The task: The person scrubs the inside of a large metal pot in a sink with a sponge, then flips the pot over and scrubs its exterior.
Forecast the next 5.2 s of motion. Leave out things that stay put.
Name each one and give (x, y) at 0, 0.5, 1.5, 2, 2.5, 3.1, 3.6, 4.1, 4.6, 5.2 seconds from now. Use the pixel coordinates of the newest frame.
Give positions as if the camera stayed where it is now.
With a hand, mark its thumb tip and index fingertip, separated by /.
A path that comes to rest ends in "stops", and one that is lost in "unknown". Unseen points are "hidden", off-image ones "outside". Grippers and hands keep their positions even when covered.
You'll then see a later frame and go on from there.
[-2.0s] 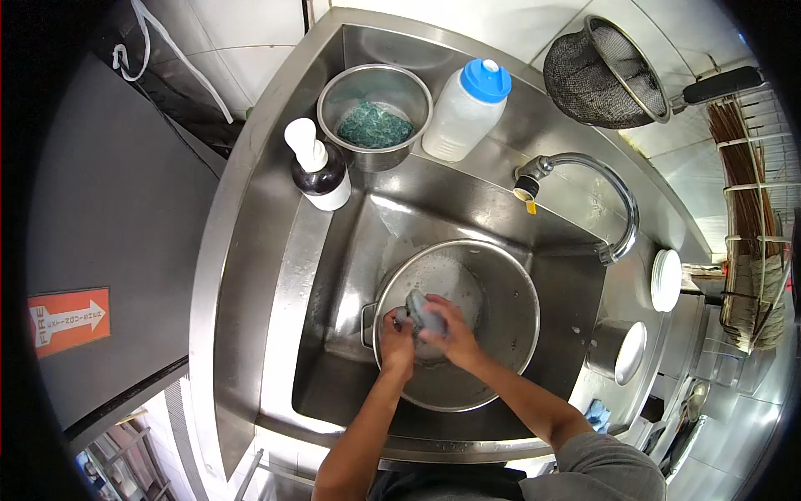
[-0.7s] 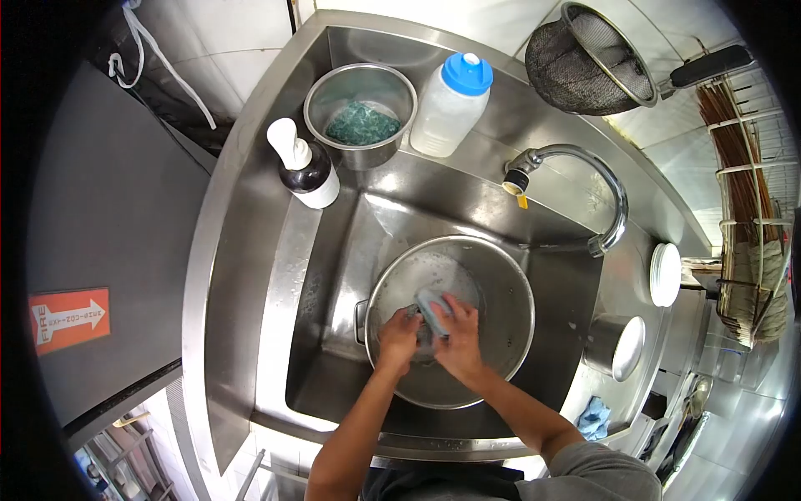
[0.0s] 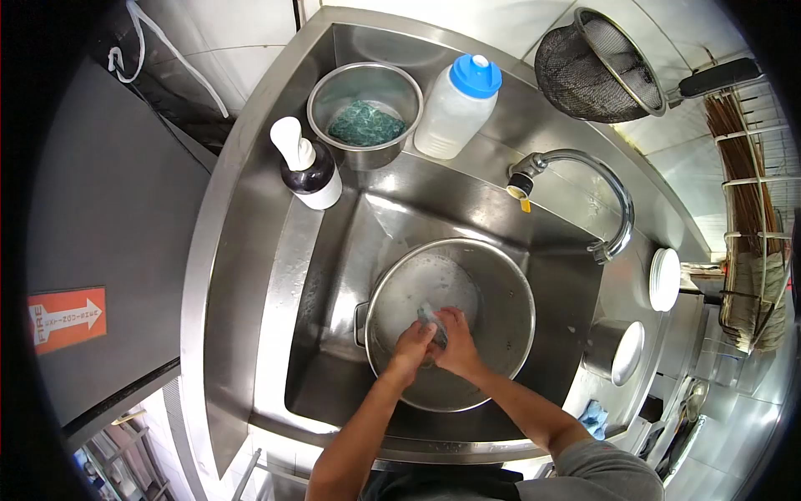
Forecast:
large metal pot: (451, 324) (447, 319) (441, 322) (449, 342) (459, 336) (457, 342) (445, 341) (442, 333) (442, 342) (443, 344)
gray-blue sponge: (431, 323) (447, 308) (445, 340) (513, 340) (475, 284) (498, 324) (524, 338) (428, 281) (483, 364) (395, 397)
left hand: (431, 325)/(436, 322) (375, 323)/(365, 298) (372, 316)/(367, 299) (381, 316)/(381, 299) (389, 304)/(388, 287) (395, 303)/(396, 286) (419, 274)/(431, 252) (365, 316)/(358, 300) stops
right hand: (433, 342)/(439, 312) (437, 330)/(440, 312) (444, 353)/(443, 335) (488, 386)/(493, 365) (471, 308)/(464, 290) (493, 337)/(489, 322) (519, 365)/(515, 346) (413, 286)/(424, 274) (489, 393)/(481, 376) (395, 414)/(399, 393)

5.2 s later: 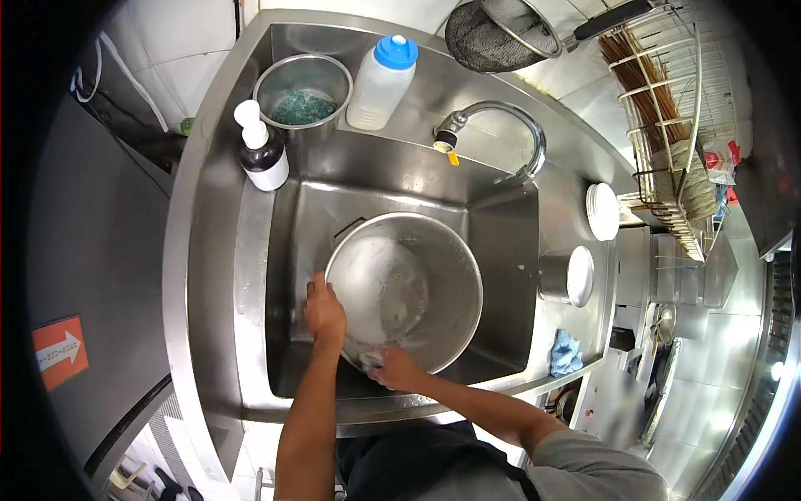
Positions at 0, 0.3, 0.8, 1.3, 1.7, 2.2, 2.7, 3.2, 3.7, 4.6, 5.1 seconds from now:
large metal pot: (403, 294) (402, 294) (400, 290) (403, 296) (405, 291) (406, 290) (412, 295) (411, 294) (408, 287) (423, 293) (424, 283)
gray-blue sponge: (372, 361) (421, 312) (359, 335) (412, 222) (406, 283) (362, 343) (346, 269) (438, 305) (344, 299) (423, 367) (433, 350)
left hand: (327, 285)/(320, 274) (330, 286)/(321, 276) (333, 282)/(320, 274) (320, 277)/(326, 276) (324, 280)/(323, 286) (322, 280)/(324, 286) (314, 287)/(333, 292) (340, 291)/(330, 287) (337, 288)/(329, 285) (353, 281)/(346, 280) (360, 256)/(352, 244)
right hand: (376, 377)/(374, 356) (423, 330)/(412, 312) (350, 327)/(356, 315) (406, 226)/(415, 215) (398, 303)/(401, 284) (350, 339)/(344, 320) (337, 281)/(345, 268) (433, 318)/(436, 294) (338, 313)/(337, 298) (418, 371)/(412, 362) (430, 359)/(429, 353)

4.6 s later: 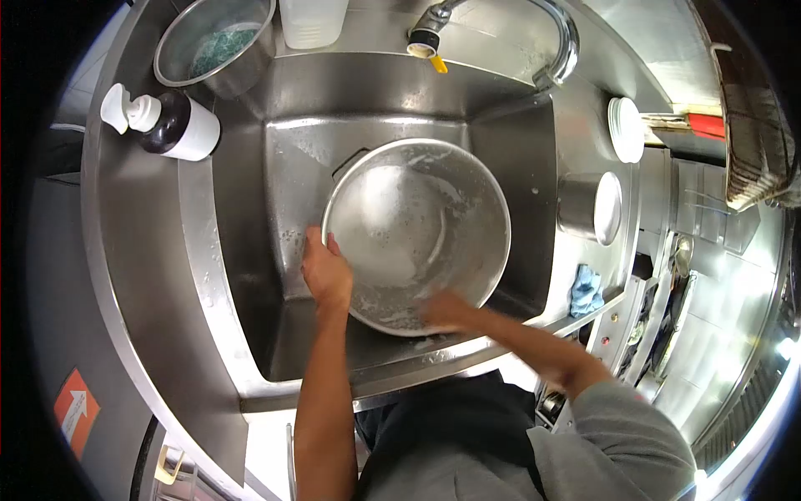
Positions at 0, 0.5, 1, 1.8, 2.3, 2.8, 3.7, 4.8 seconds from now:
large metal pot: (417, 237) (417, 225) (394, 224) (404, 229) (413, 231) (419, 228) (413, 233) (374, 242)
gray-blue sponge: (429, 312) (439, 293) (418, 165) (405, 301) (379, 298) (365, 281) (456, 265) (357, 325)
left hand: (329, 235)/(321, 235) (333, 203)/(320, 190) (304, 211)/(296, 204) (315, 219)/(306, 212) (322, 224)/(314, 217) (332, 219)/(324, 211) (326, 205)/(318, 199) (285, 269)/(273, 261)
right hand: (424, 317)/(417, 306) (437, 304)/(435, 295) (411, 191)/(399, 173) (396, 307)/(388, 285) (379, 306)/(375, 283) (365, 284)/(363, 267) (452, 292)/(448, 277) (360, 350)/(350, 330)

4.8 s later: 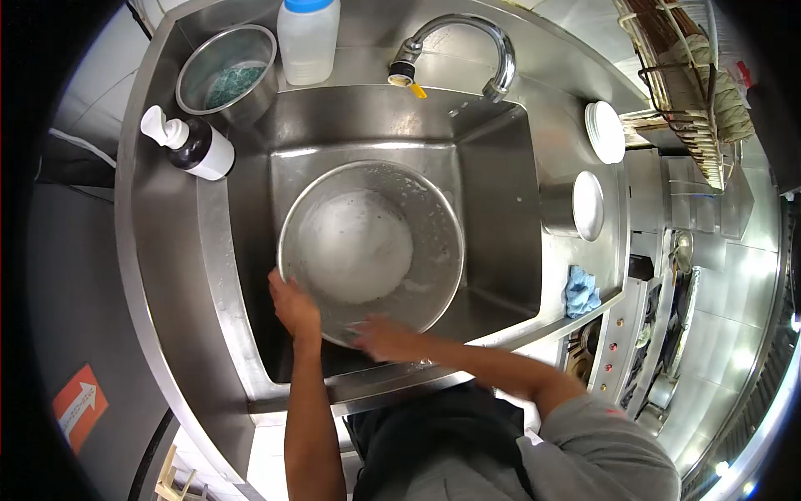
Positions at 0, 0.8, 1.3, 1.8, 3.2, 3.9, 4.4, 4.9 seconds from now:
large metal pot: (370, 253) (391, 247) (387, 248) (396, 252) (380, 253) (392, 250) (393, 251) (377, 248)
gray-blue sponge: (359, 332) (410, 194) (422, 283) (466, 287) (445, 289) (405, 297) (469, 295) (396, 324)
left hand: (291, 278)/(280, 271) (311, 257)/(300, 246) (311, 260)/(301, 247) (323, 251)/(315, 235) (318, 211)/(320, 193) (324, 248)/(309, 234) (314, 269)/(307, 265) (300, 227)/(288, 225)
right hand: (362, 356)/(353, 337) (413, 215)/(407, 206) (417, 292)/(409, 280) (464, 301)/(462, 293) (439, 306)/(438, 295) (388, 305)/(391, 291) (466, 309)/(449, 296) (401, 331)/(384, 322)

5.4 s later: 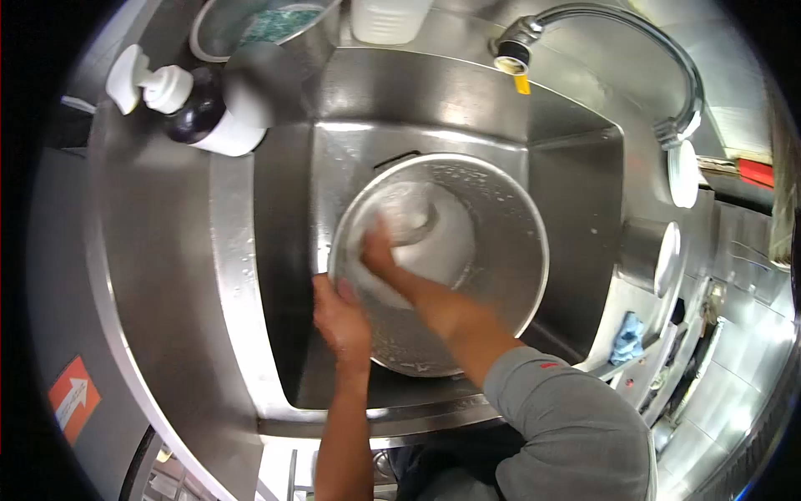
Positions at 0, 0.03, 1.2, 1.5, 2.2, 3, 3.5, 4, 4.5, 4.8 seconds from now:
large metal pot: (438, 264) (439, 263) (461, 267) (463, 266) (462, 265) (462, 267) (479, 277) (473, 272) (431, 242) (421, 257)
gray-blue sponge: (373, 234) (365, 248) (556, 243) (443, 353) (401, 328) (439, 246) (395, 242) (548, 198) (536, 194) (475, 160)
left hand: (341, 284)/(329, 280) (341, 283)/(330, 279) (364, 263)/(354, 258) (364, 256)/(354, 248) (361, 270)/(349, 251) (364, 259)/(352, 235) (375, 265)/(360, 248) (371, 277)/(358, 268) (323, 254)/(314, 254) (317, 226)/(308, 225)
right hand: (367, 236)/(371, 210) (365, 252)/(368, 226) (545, 275)/(541, 256) (448, 371)/(433, 351) (399, 338)/(391, 322) (441, 276)/(432, 263) (392, 251)/(403, 203) (539, 225)/(556, 185) (528, 207)/(544, 181) (482, 177)/(480, 140)

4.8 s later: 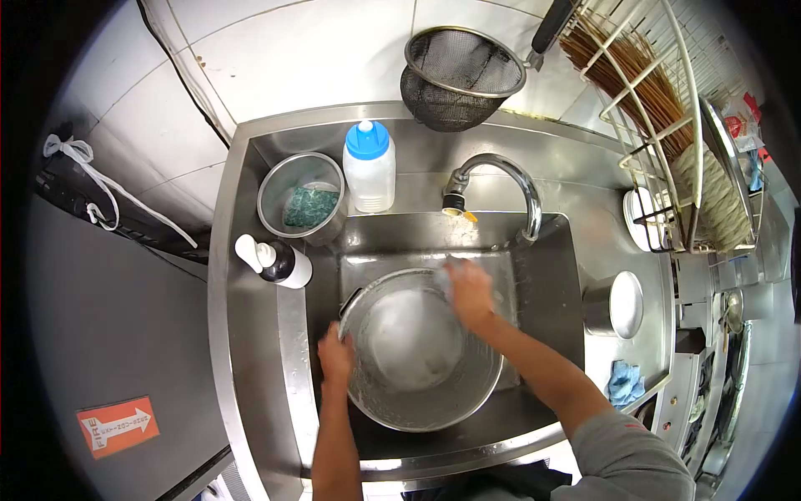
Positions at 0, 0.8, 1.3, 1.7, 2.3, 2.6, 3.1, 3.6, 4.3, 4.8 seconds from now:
large metal pot: (421, 349) (467, 355) (471, 348) (468, 346) (435, 340) (436, 340) (432, 344) (431, 341) (409, 347) hidden
gray-blue sponge: (448, 278) (469, 281) (546, 325) (429, 273) (515, 353) (457, 262) (473, 344) (452, 367) hidden hidden
left hand: (349, 333)/(342, 332) (401, 336)/(392, 332) (407, 376)/(400, 372) (407, 311)/(400, 310) (375, 380)/(366, 381) (365, 320)/(359, 315) (365, 348)/(357, 349) (370, 346)/(362, 354) (366, 346)/(371, 349) (379, 340)/(373, 334)
right hand: (455, 288)/(449, 264) (472, 294)/(462, 277) (539, 330)/(550, 316) (437, 281)/(425, 269) (504, 355)/(524, 344) (470, 269)/(462, 246) (480, 362)/(470, 332) (444, 372)/(445, 360) (382, 361)/(378, 359) (345, 397)/(344, 392)

